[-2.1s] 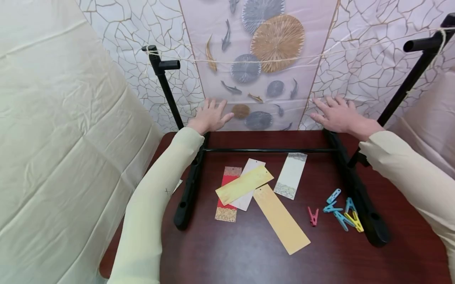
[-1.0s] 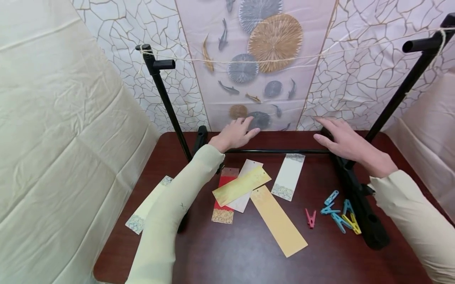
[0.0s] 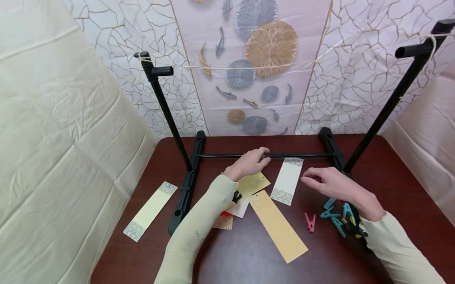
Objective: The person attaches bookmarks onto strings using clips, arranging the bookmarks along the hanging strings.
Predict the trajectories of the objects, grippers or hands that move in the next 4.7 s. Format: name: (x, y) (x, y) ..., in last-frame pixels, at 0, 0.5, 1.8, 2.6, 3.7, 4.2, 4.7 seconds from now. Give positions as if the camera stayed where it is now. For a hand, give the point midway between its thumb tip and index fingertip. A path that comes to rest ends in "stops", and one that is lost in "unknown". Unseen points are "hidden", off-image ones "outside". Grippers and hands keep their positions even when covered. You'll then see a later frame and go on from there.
white bookmark with patterned ends: (287, 181) (287, 181) (290, 180) (291, 184) (291, 184) (290, 170) (289, 161)
red clothespin: (311, 223) (311, 223) (311, 223) (314, 225) (321, 204) (321, 198) (321, 184)
left hand: (274, 155) (284, 164) (290, 180) (286, 185) (289, 184) (286, 175) (282, 165)
right hand: (304, 180) (304, 204) (303, 217) (307, 217) (315, 192) (317, 188) (318, 181)

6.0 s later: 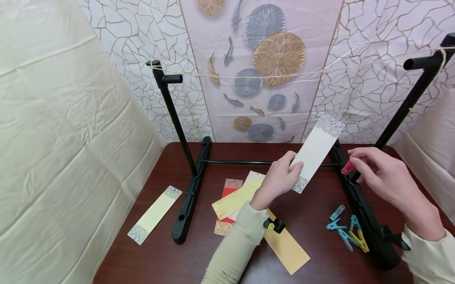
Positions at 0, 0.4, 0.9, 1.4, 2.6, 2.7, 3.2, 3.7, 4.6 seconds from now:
white bookmark with patterned ends: (314, 153) (321, 146) (331, 133) (341, 127) (362, 114) stops
red clothespin: (349, 166) (355, 155) (364, 127) (384, 94) (389, 52) (388, 53) (386, 51) (384, 56) (379, 67)
left hand: (305, 161) (311, 155) (317, 147) (328, 143) (346, 132) (346, 132) (347, 131) (346, 131) (354, 133)
right hand: (352, 159) (358, 149) (371, 120) (395, 84) (399, 30) (397, 32) (391, 31) (388, 33) (380, 52)

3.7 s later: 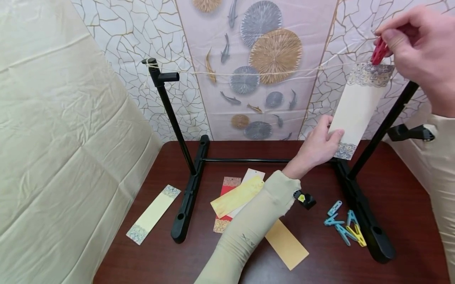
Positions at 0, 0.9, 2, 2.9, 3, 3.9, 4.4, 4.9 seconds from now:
red clothespin: (380, 52) (375, 64) stops
left hand: (343, 127) (351, 129) (324, 134) (297, 150) (294, 150) (277, 169) (261, 171) (253, 178)
right hand: (383, 30) (376, 49) (389, 62) (372, 127) (373, 131) (343, 172) (337, 185) (336, 191)

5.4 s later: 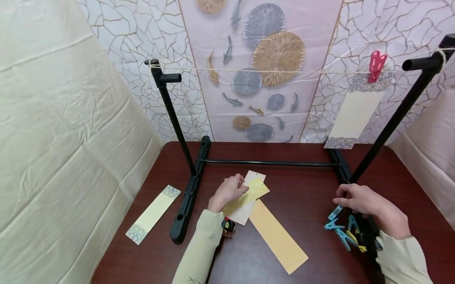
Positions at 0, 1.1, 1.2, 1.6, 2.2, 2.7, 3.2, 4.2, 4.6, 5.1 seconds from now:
mottled yellow bookmark: (245, 197) (247, 197) (246, 197) (245, 197) (245, 198) (247, 193) (249, 189) (264, 172) (270, 170) (281, 159)
light blue clothespin: (335, 212) (333, 215) (332, 216) (330, 206) (330, 205) (328, 201) (327, 194) (326, 167) (329, 159) (335, 132)
left hand: (250, 185) (246, 195) (246, 195) (245, 197) (245, 194) (248, 186) (251, 178) (266, 161) (271, 156) (281, 149)
right hand: (337, 201) (336, 211) (336, 211) (337, 205) (337, 203) (334, 198) (332, 189) (331, 164) (335, 156) (346, 133)

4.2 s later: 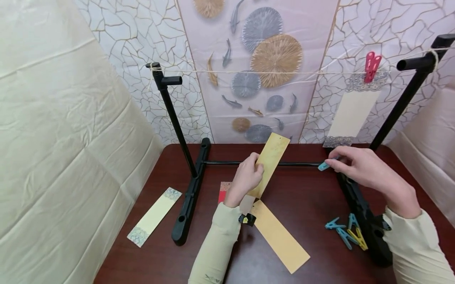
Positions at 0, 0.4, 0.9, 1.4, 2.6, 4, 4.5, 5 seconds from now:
mottled yellow bookmark: (267, 164) (274, 159) (286, 150) (290, 133) (310, 116) (319, 116) stops
light blue clothespin: (325, 166) (328, 157) (334, 130) (342, 103) (345, 67) (333, 70) (336, 73) (333, 78)
left hand: (266, 161) (271, 156) (280, 149) (282, 134) (301, 118) (312, 118) stops
right hand: (330, 163) (334, 155) (344, 131) (351, 104) (358, 58) (341, 57) (342, 59) (338, 66)

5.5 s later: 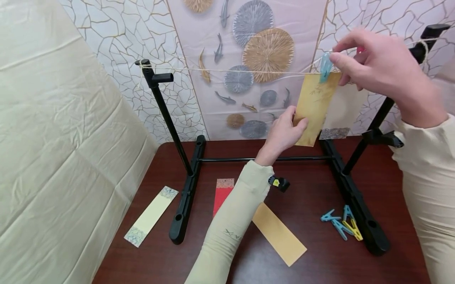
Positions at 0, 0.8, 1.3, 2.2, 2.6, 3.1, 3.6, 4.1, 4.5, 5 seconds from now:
left hand: (308, 117) (293, 130) (279, 138) (261, 155) (254, 163) (250, 174) (248, 179) (248, 183) stops
right hand: (336, 60) (357, 94) (338, 125) (324, 161) (328, 171) (333, 182) (331, 192) (330, 206) (332, 212) (331, 214)

